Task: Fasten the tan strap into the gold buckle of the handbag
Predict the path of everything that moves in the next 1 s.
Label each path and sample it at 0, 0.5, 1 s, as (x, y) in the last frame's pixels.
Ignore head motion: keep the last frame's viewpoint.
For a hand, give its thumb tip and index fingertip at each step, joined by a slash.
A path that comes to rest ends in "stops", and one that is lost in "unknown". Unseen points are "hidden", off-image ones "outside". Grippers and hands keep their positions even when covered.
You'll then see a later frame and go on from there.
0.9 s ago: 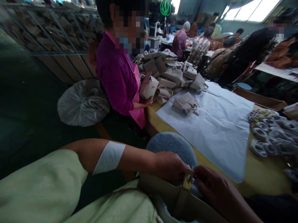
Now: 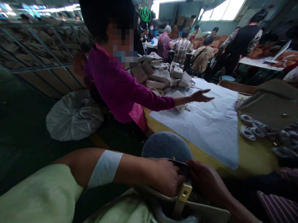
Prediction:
tan handbag with gold buckle: (182, 199) (181, 196) (180, 192)
left hand: (175, 193)/(178, 185) (173, 177)/(175, 172) (163, 169)/(159, 166)
right hand: (189, 167)/(185, 173) (182, 181)/(182, 172) (187, 179)/(182, 169)

